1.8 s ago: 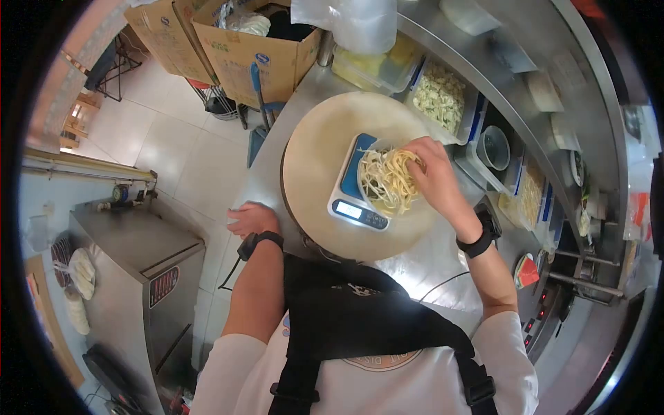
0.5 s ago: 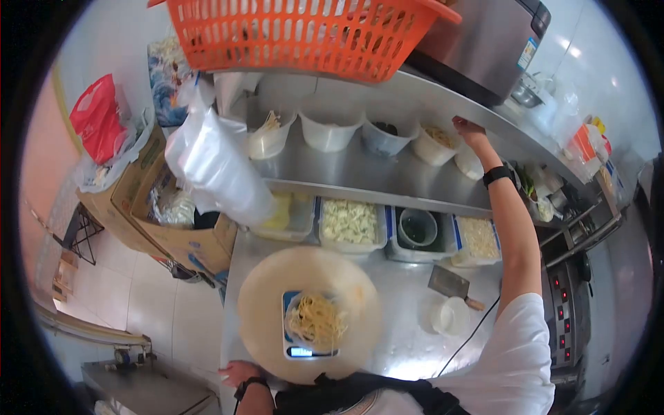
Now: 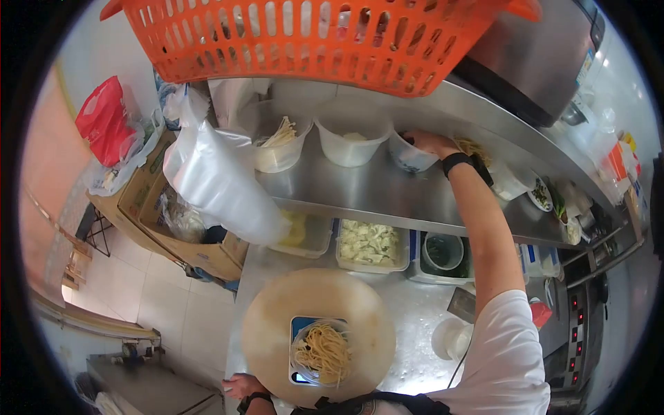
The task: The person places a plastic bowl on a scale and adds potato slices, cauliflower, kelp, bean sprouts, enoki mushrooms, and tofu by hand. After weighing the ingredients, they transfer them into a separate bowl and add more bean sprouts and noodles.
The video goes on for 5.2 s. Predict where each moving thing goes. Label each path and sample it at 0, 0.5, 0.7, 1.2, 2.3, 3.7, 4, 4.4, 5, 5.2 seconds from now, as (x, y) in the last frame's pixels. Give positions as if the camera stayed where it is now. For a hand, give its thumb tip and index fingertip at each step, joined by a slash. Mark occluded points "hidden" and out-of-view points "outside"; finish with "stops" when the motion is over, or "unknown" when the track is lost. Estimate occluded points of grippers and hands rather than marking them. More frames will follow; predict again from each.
black wood ear mushrooms: hidden (425, 124) (422, 130) (327, 332) (321, 340) stops
round plastic tub of winter melon: (353, 135) (353, 135) (353, 135) hidden (356, 136) outside outside (401, 406) (412, 369) (412, 370)
white winter melon slices: hidden hidden hidden hidden hidden outside outside (404, 401) (439, 368) (425, 370)
left hand: (230, 380)/(221, 381) (229, 379)/(220, 381) (252, 379)/(238, 379) (229, 378)/(221, 381) (225, 368)/(225, 368) outside outside outside/(360, 394) (400, 395)/(394, 383) (355, 412)/(362, 406)
right hand: (404, 151)/(401, 138) (427, 124)/(423, 121) (429, 131)/(421, 126) (332, 340)/(324, 330) (342, 137)/(342, 138) outside outside outside/(397, 403) (435, 371)/(433, 368) (421, 372)/(420, 370)

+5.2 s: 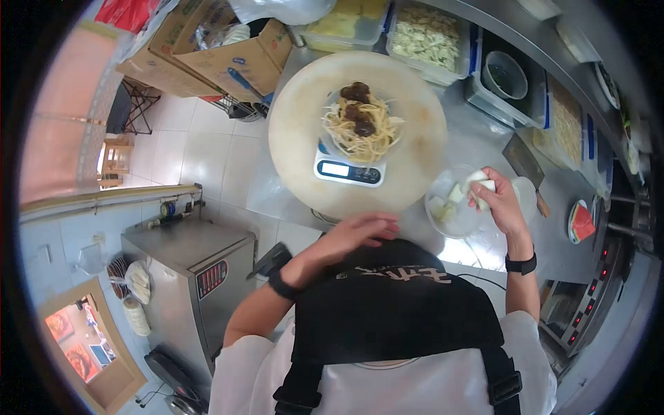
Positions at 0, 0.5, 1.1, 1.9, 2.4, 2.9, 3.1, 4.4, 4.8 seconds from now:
white winter melon slices: (477, 189) (367, 116) (373, 137) stops
left hand: (384, 221)/(394, 220) (288, 195)/(294, 187) (254, 170)/(247, 166) (254, 164)/(253, 164) stops
right hand: (474, 184)/(473, 183) (359, 109)/(359, 101) (474, 165)/(473, 158) outside outside outside outside outside outside

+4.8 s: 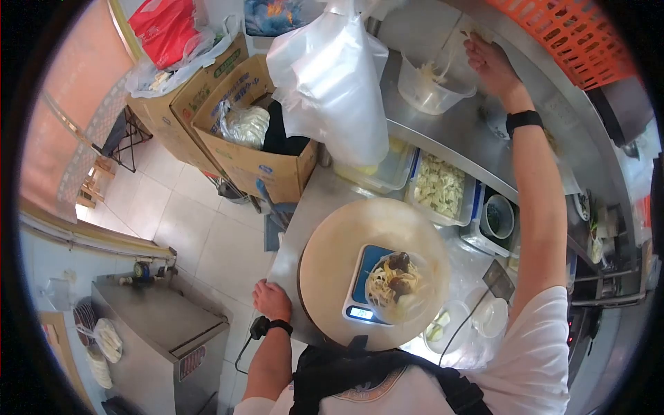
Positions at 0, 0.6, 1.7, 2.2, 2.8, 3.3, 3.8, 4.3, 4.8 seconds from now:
bunch of enoki mushrooms: (467, 44) (520, 74) (405, 269) stops
right hand: (466, 40)/(462, 48) (519, 69)/(504, 62) (447, 284)/(433, 272) (431, 296)/(424, 286) (457, 281)/(458, 277) (441, 296)/(438, 294) (434, 241)/(435, 236) (442, 277)/(441, 273) (410, 189)/(406, 187)

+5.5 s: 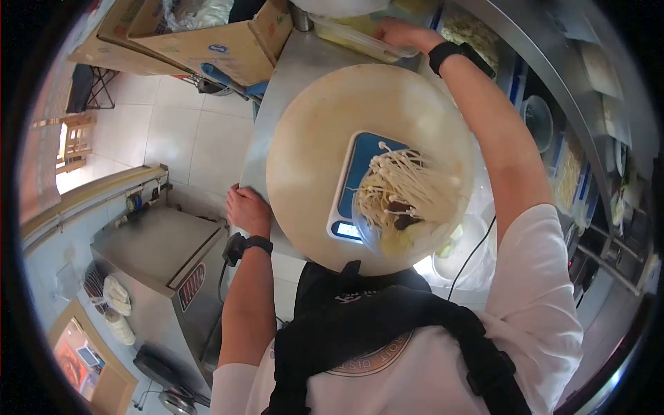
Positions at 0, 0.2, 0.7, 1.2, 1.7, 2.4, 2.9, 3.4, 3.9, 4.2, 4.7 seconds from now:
clear plastic bowl of mixed vegetables: (405, 210) (405, 210) (405, 210) (405, 210) (405, 210) (405, 210) (405, 210) (405, 210) (484, 241) (527, 282) (523, 261)
white winter melon wedge: hidden hidden (451, 254) (448, 250) (477, 291) (384, 226) (384, 226) (384, 226) (384, 226) (384, 226) hidden
left hand: (240, 188)/(236, 186) (241, 190)/(239, 187) (247, 189)/(243, 189) (269, 192)/(249, 187) (246, 191)/(243, 191) stops
right hand: (379, 42)/(373, 39) (384, 41)/(384, 39) (473, 250)/(473, 246) (454, 248)/(463, 238) (483, 305)/(493, 277) (470, 249)/(470, 238) (462, 253)/(461, 243) (454, 241)/(446, 230) (501, 265)/(496, 264) (520, 300)/(516, 297) (514, 267)/(503, 266)

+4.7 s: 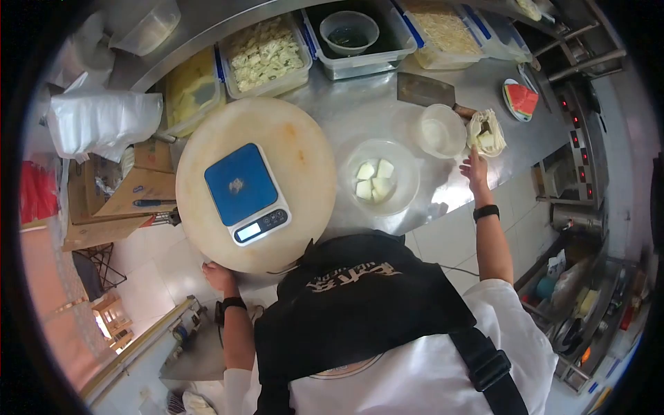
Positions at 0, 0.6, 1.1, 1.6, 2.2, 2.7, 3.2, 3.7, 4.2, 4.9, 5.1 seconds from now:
clear plastic bowl: (441, 131) (429, 107) (237, 179) (223, 187) stops
handful of potato slices: hidden hidden hidden hidden hidden hidden hidden hidden (214, 87) (230, 190) (230, 190)
right hand: (473, 146)/(467, 156) (456, 118)/(456, 126) (264, 161)/(271, 171) (310, 217)/(295, 204) (314, 223)/(293, 203) (200, 106)/(197, 100) (172, 114)/(174, 100) (185, 127)/(184, 119) (191, 83)/(194, 80) (199, 179)/(197, 175) (195, 173)/(192, 166)

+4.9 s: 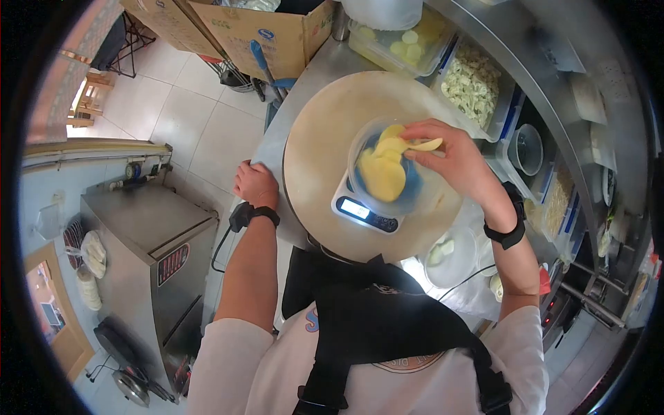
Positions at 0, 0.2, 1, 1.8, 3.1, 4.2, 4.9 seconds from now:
single potato slice: (425, 144) (435, 136) (393, 141) (422, 156) hidden hidden hidden
handful of cauliflower florets: hidden hidden hidden hidden (481, 102) (402, 158) (402, 158)
left hand: (253, 165)/(248, 162) (254, 165)/(248, 162) (253, 165)/(249, 162) (253, 165)/(249, 162) (254, 165)/(248, 163) (256, 168)/(247, 163) (268, 185)/(248, 173)
right hand: (412, 153)/(407, 141) (422, 148)/(419, 136) (402, 148)/(405, 135) (427, 133)/(420, 127) (484, 91)/(481, 88) (526, 160)/(523, 153) (543, 167)/(540, 165)

